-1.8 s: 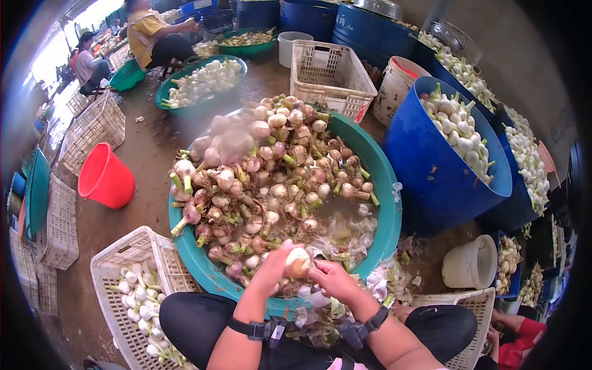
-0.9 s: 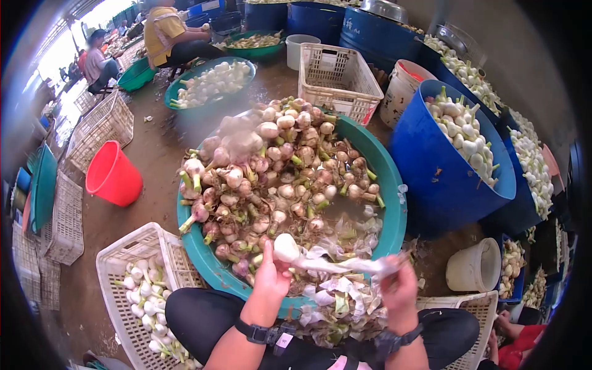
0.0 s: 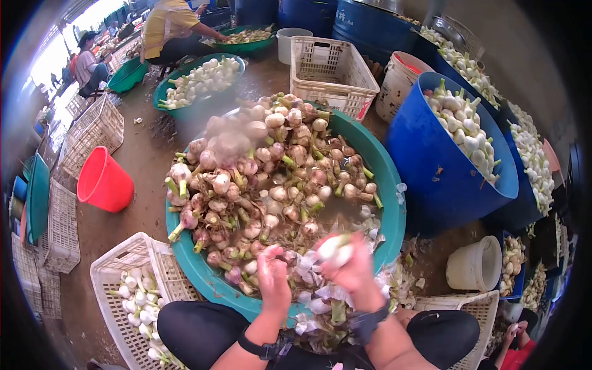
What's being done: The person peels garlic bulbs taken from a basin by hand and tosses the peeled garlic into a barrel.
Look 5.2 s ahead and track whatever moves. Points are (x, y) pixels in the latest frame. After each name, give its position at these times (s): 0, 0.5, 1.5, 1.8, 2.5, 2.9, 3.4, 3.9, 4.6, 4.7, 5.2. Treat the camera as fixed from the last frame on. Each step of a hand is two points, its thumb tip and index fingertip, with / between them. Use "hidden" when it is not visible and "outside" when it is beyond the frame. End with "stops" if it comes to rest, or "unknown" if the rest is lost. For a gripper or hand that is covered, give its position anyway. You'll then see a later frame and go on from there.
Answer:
garlic bulb: hidden (298, 234) (314, 270) (284, 259) (275, 263) (451, 143) hidden hidden hidden hidden hidden
garlic bulb: hidden hidden hidden hidden hidden hidden (283, 254) (312, 272) (281, 258) (277, 262) (111, 336)
left hand: (276, 258)/(278, 247) (270, 248)/(272, 245) (312, 281)/(319, 267) (266, 252)/(277, 255) (262, 252)/(274, 255) (278, 250)/(287, 253) (291, 248)/(283, 242) (306, 262)/(311, 258) (268, 252)/(277, 251) (258, 249)/(270, 251) (156, 265)/(180, 243)
right hand: (366, 229)/(338, 232) (298, 220)/(300, 215) (327, 260)/(320, 262) (398, 261)/(387, 261) (332, 263)/(339, 257) (383, 181)/(365, 170) (295, 264)/(290, 252) (312, 274)/(312, 283) (353, 266)/(342, 267) (388, 259)/(378, 261) (309, 223)/(311, 218)

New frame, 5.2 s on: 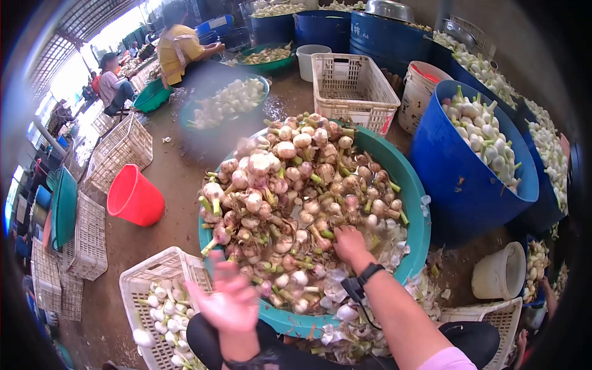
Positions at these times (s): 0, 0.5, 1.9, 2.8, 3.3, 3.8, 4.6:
garlic bulb: hidden (310, 274) (298, 273) hidden hidden hidden hidden
garlic bulb: hidden hidden hidden (313, 259) (325, 284) (341, 276) hidden
left hand: (193, 276)/(217, 257) (314, 265)/(316, 262) (285, 263)/(299, 266) (297, 255)/(306, 257) (320, 268)/(329, 268) (328, 279)/(331, 271) (296, 262)/(305, 259)
right hand: (337, 238)/(339, 233) (329, 278)/(331, 271) (386, 272)/(390, 260) (325, 258)/(329, 264) (334, 279)/(328, 288) (356, 269)/(347, 269) (363, 222)/(365, 219)

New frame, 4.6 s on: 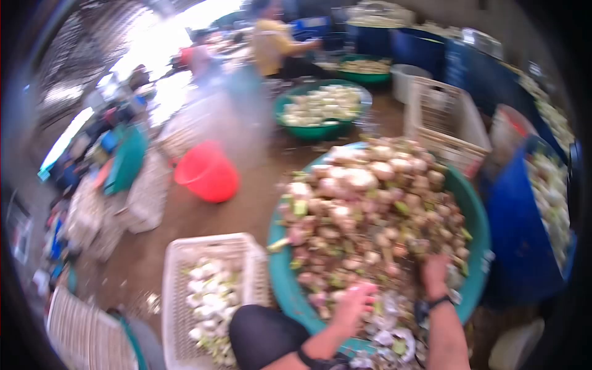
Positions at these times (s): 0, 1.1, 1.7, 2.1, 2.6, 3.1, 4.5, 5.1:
garlic bulb: hidden hidden (404, 319) (363, 290) (504, 242) hidden hidden hidden
purple-tinged garlic bulb: hidden hidden hidden hidden hidden (410, 271) (386, 322) (390, 312)
left hand: (367, 285)/(374, 284) (400, 309)/(398, 310) (394, 313)/(401, 306) (350, 276)/(362, 281) (376, 295)/(376, 286) (390, 292)/(377, 277) (395, 304)/(384, 318) (415, 286)/(416, 297)
right hand: (429, 261)/(431, 258) (399, 323)/(398, 321) (400, 329)/(401, 317) (460, 319)/(458, 313) (499, 251)/(482, 239) (401, 275)/(405, 266) (390, 330)/(395, 332) (398, 325)/(403, 316)

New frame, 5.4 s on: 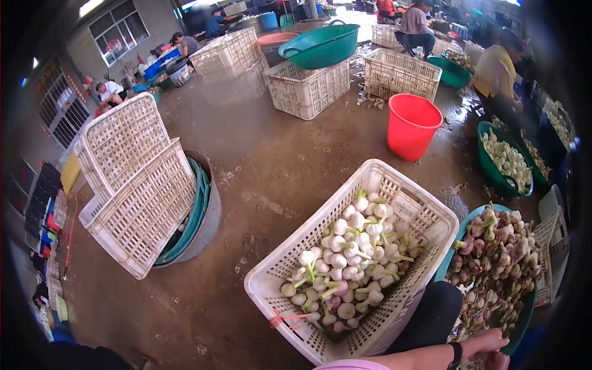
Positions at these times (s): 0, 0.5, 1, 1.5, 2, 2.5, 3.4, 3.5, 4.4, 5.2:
purple-tinged garlic bulb: (473, 346) (483, 342) (473, 332) (465, 343) (470, 341) (461, 350) (471, 333) (470, 339) hidden hidden
left hand: (507, 337)/(496, 343) (504, 336)/(502, 327) (494, 345)/(509, 324) (489, 350)/(505, 342) (499, 346)/(507, 336) (490, 364)/(498, 344) (489, 320)/(489, 325) (491, 327)/(488, 330) (488, 319)/(480, 323) (485, 344)/(485, 339)
right hand: (492, 351)/(493, 353) (502, 350)/(496, 355) (498, 352)/(498, 349) (496, 350)/(493, 353) (496, 355)/(490, 351) (487, 356)/(481, 355) (486, 365)/(493, 360) (492, 355)/(496, 349) (496, 321)/(494, 320) (481, 352)/(476, 352)

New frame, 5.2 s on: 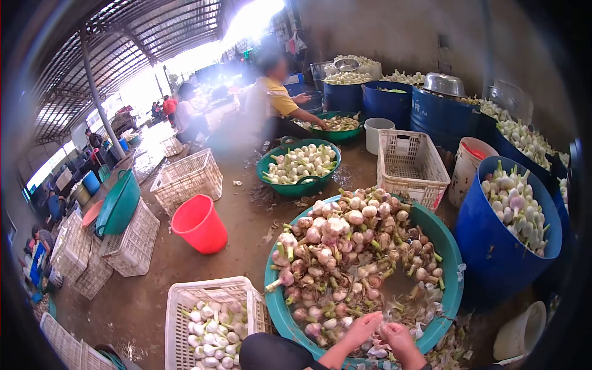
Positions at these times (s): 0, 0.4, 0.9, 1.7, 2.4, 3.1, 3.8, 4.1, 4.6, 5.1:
garlic bulb: (381, 327) (385, 321) (303, 313) hidden hidden hidden hidden hidden hidden hidden
purple-tinged garlic bulb: hidden hidden hidden (361, 312) (373, 329) (374, 328) (376, 318) (377, 313) (347, 309) (231, 322)
left hand: (378, 318)/(379, 311) (373, 319)/(379, 312) (300, 303)/(312, 303) (356, 303)/(357, 305) (374, 315)/(371, 322) (376, 316)/(371, 321) (385, 330)/(385, 319) (371, 316)/(374, 305) (330, 306)/(341, 306) (266, 308)/(266, 306)
right hand: (383, 325)/(378, 328) (391, 318)/(387, 320) (406, 322)/(410, 314) (369, 315)/(370, 307) (374, 334)/(374, 337) (371, 335)/(371, 335) (395, 321)/(392, 321) (401, 316)/(393, 316) (420, 316)/(414, 317) (378, 294)/(379, 287)

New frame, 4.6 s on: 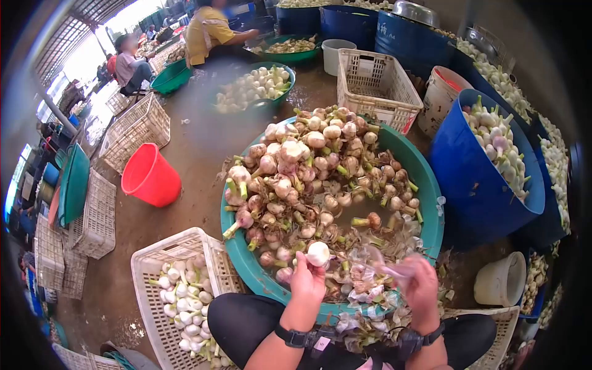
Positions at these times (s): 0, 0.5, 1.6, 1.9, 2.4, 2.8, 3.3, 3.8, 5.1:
purple-tinged garlic bulb: (318, 253) (177, 303) hidden hidden hidden hidden hidden hidden hidden
purple-tinged garlic bulb: hidden hidden (363, 268) (368, 267) (321, 246) (360, 268) (501, 141) stops
garlic bulb: hidden hidden hidden hidden hidden (404, 204) (398, 204) (342, 260) (338, 254)
left hand: (298, 251)/(311, 250) (216, 275)/(214, 273) (361, 264)/(356, 255) (368, 282)/(366, 255) (309, 246)/(320, 245) (329, 249)/(341, 254) (335, 244)/(338, 246) (346, 247)/(347, 246) (329, 250)/(338, 246)
right hand: (410, 266)/(402, 266) (352, 231)/(352, 222) (364, 267)/(363, 270) (373, 268)/(369, 267) (408, 271)/(400, 275) (379, 258)/(369, 252) (397, 205)/(406, 199) (358, 265)/(355, 269) (425, 262)/(417, 254)

